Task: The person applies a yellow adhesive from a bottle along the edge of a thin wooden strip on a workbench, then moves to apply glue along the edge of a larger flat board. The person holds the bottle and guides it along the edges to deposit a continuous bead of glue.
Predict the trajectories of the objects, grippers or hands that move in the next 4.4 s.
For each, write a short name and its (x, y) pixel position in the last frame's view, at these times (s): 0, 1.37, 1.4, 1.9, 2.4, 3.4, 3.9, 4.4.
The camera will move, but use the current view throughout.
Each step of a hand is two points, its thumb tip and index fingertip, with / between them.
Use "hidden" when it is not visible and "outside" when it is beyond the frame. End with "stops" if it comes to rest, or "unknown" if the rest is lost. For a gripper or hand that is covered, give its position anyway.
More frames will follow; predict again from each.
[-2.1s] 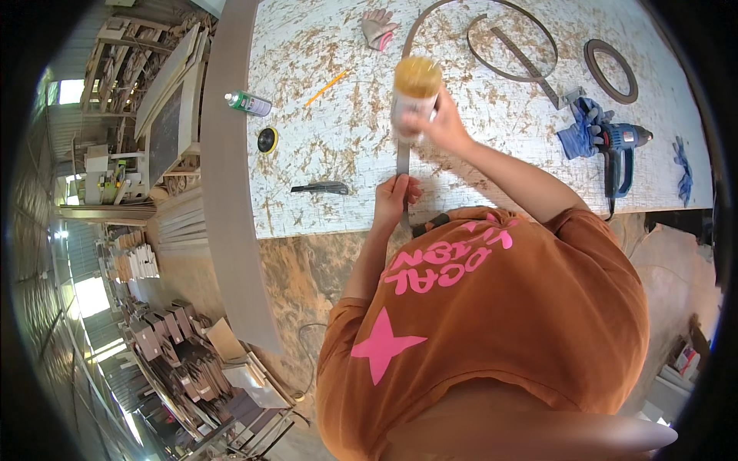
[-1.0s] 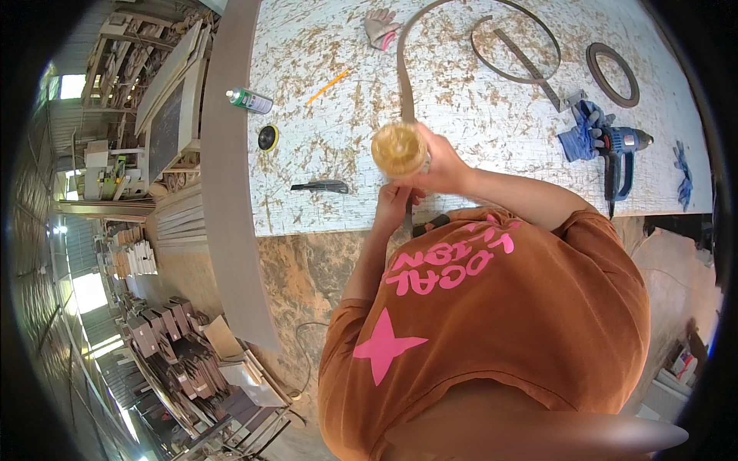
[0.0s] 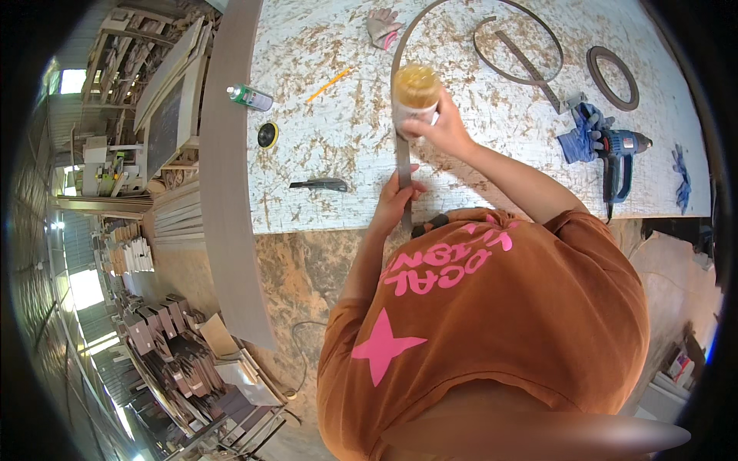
plastic bottle of yellow glue: (415, 99) (452, 97) (463, 81) (538, 91) (487, 83) (438, 82) (425, 106) (424, 118)
long thin brown edging strip: (399, 48) (418, 36) (426, 35) (425, 27) (426, 42) (437, 34) (429, 45) (430, 50)
left hand: (410, 182)/(419, 175) (423, 145)/(434, 158) (427, 139)/(438, 152) (430, 115)/(434, 113) (422, 148)/(428, 150) (416, 168)/(426, 170) (412, 168)/(422, 165) (414, 174)/(422, 174)
right hand: (407, 134)/(421, 91) (439, 109)/(455, 72) (444, 103)/(460, 67) (526, 98)/(540, 83) (473, 96)/(485, 78) (420, 115)/(431, 79) (416, 122)/(425, 83) (416, 135)/(422, 100)

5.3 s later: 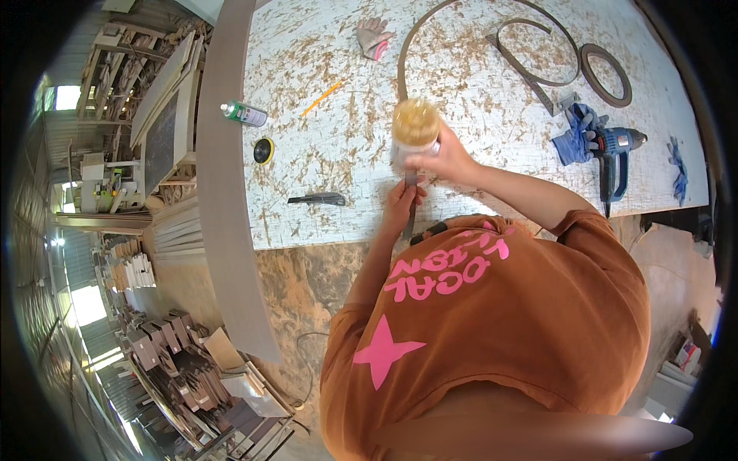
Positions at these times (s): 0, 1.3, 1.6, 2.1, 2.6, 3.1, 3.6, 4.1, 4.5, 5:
plastic bottle of yellow glue: (415, 133) (399, 162) (400, 160) (405, 132) (432, 103) (500, 98) (491, 122) (490, 133) (486, 129) (483, 113)
long thin brown edging strip: (402, 58) (402, 69) (393, 71) (381, 79) (427, 42) (412, 52) (433, 54) (443, 24) (449, 21) (421, 61)
left hand: (413, 186)/(423, 180) (402, 195)/(411, 194) (405, 197)/(414, 192) (402, 199)/(413, 193) (422, 179)/(434, 181) (418, 147)/(429, 155) (415, 198)/(414, 191) (400, 199)/(405, 208) (405, 186)/(413, 196) (410, 187)/(418, 200)
right hand: (405, 146)/(409, 105) (394, 171)/(394, 129) (395, 175)/(391, 136) (397, 162)/(403, 121) (421, 129)/(432, 90) (484, 109)/(499, 90) (478, 131)/(488, 118) (484, 133)/(488, 119) (479, 133)/(484, 118) (467, 134)/(471, 114)

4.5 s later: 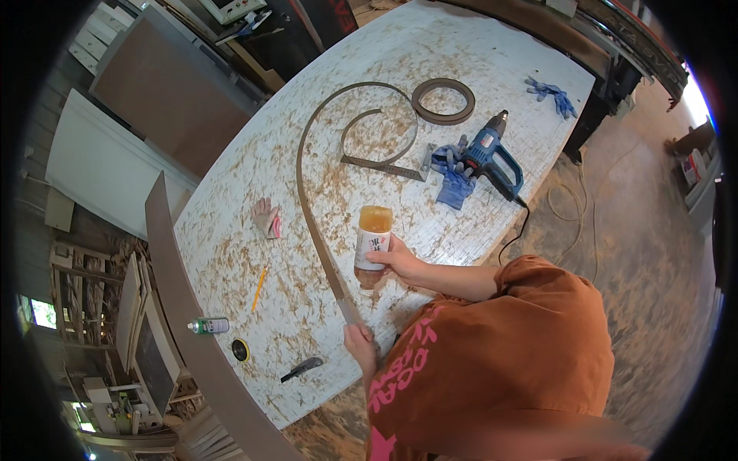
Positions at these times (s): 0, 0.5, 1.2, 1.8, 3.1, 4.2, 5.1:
plastic bottle of yellow glue: (372, 245) (359, 239) (325, 258) (321, 262) (334, 317) (324, 294) (357, 222)
long thin brown edging strip: (300, 179) (301, 225) (299, 215) (296, 219) (291, 249) (284, 261) (301, 232)
left hand: (352, 325)/(363, 328) (356, 324)/(369, 327) (361, 322)/(374, 325) (356, 329)/(369, 326) (358, 335)/(367, 329) (362, 335)/(368, 324) (358, 314)/(370, 307)
right hand: (368, 255)/(367, 238) (358, 264)/(353, 245) (332, 292)/(323, 261) (326, 293)/(316, 261) (339, 333)/(314, 301) (334, 322)/(316, 290) (354, 254)/(347, 226)

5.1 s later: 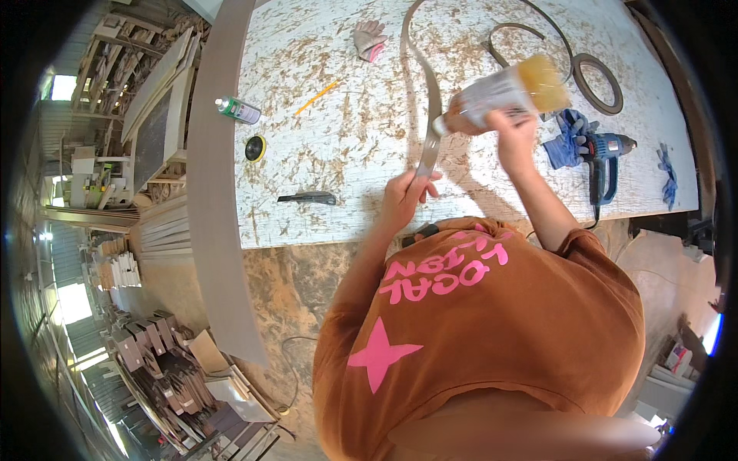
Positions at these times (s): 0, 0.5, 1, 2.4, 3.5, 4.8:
plastic bottle of yellow glue: (503, 98) (501, 115) (455, 149) (440, 93) (413, 104) (420, 101)
long thin brown edging strip: (426, 66) (425, 53) (415, 54) stops
left hand: (422, 179)/(435, 181) (426, 143)/(440, 159) (423, 130)/(435, 143) (401, 197)/(411, 195) (393, 209)/(404, 207) (389, 210)/(400, 209)
right hand: (480, 121)/(486, 94) (508, 113)/(491, 106) (468, 133)/(436, 142) (420, 125)/(425, 101) (402, 122)/(405, 97) (408, 116)/(413, 97)

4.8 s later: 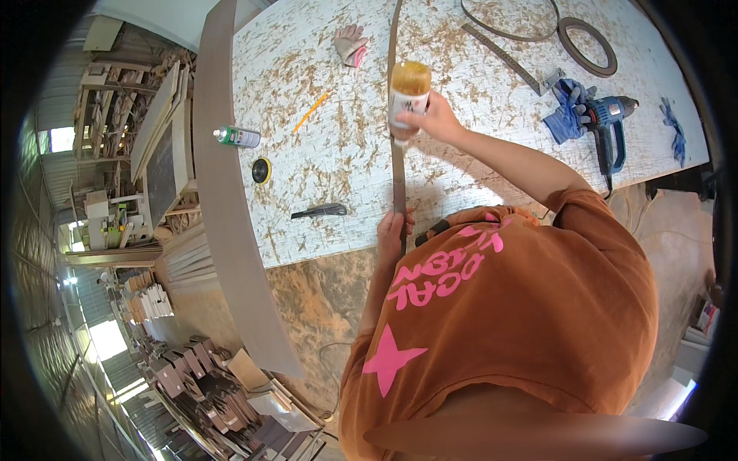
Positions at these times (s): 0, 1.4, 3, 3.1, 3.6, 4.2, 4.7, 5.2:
plastic bottle of yellow glue: (408, 100) (406, 149) (408, 122) (408, 128) (405, 132) (436, 98) (457, 134) (421, 153)
long thin brown edging strip: (392, 52) (392, 74) (386, 74) (385, 74) (383, 77) (399, 79) (392, 54) (375, 65)
left hand: (398, 213)/(409, 210) (403, 190)/(416, 195) (400, 202)/(411, 200) (401, 202)/(411, 200) (400, 203)/(413, 204) (408, 173)/(424, 176) (404, 115)/(420, 119) (394, 155)/(412, 151)
right hand: (398, 118)/(401, 97) (402, 171)/(393, 134) (398, 166)/(398, 126) (399, 168)/(396, 129) (398, 165)/(399, 124) (428, 124)/(435, 96) (457, 128)/(444, 131) (418, 158)/(411, 150)

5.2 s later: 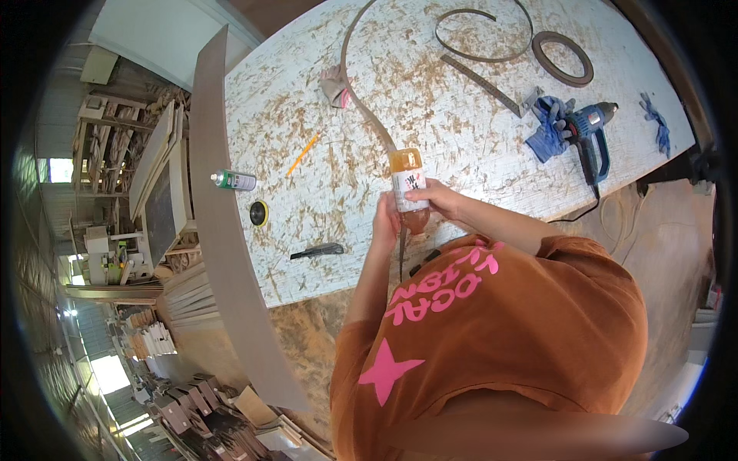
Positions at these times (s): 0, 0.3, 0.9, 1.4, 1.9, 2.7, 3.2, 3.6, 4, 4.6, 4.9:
plastic bottle of yellow glue: (409, 189) (413, 193) (422, 155) (403, 164) (398, 145) (394, 154) (396, 138) (396, 148) (395, 198) stops
long thin brown edging strip: (360, 106) (371, 114) (384, 118) (383, 111) (384, 96) (379, 100) (379, 90) (380, 98) (384, 126) (376, 129) (372, 132)
left hand: (385, 193)/(401, 187) (406, 234)/(409, 227) (403, 247)/(405, 231) (400, 255)/(404, 240) (399, 260)/(401, 245) (399, 263)/(403, 249) (399, 263)/(404, 252) (399, 263)/(407, 255) (396, 255)/(404, 254) (395, 248)/(404, 246) (391, 247)/(400, 246)
right hand: (406, 195)/(400, 187) (412, 193)/(405, 186) (411, 174)/(413, 146) (394, 182)/(390, 155) (393, 166)/(394, 145) (387, 171)/(387, 150) (386, 161)/(390, 141) (390, 166)/(391, 144) (391, 204)/(385, 168) (387, 208)/(382, 175) (386, 209)/(383, 177)

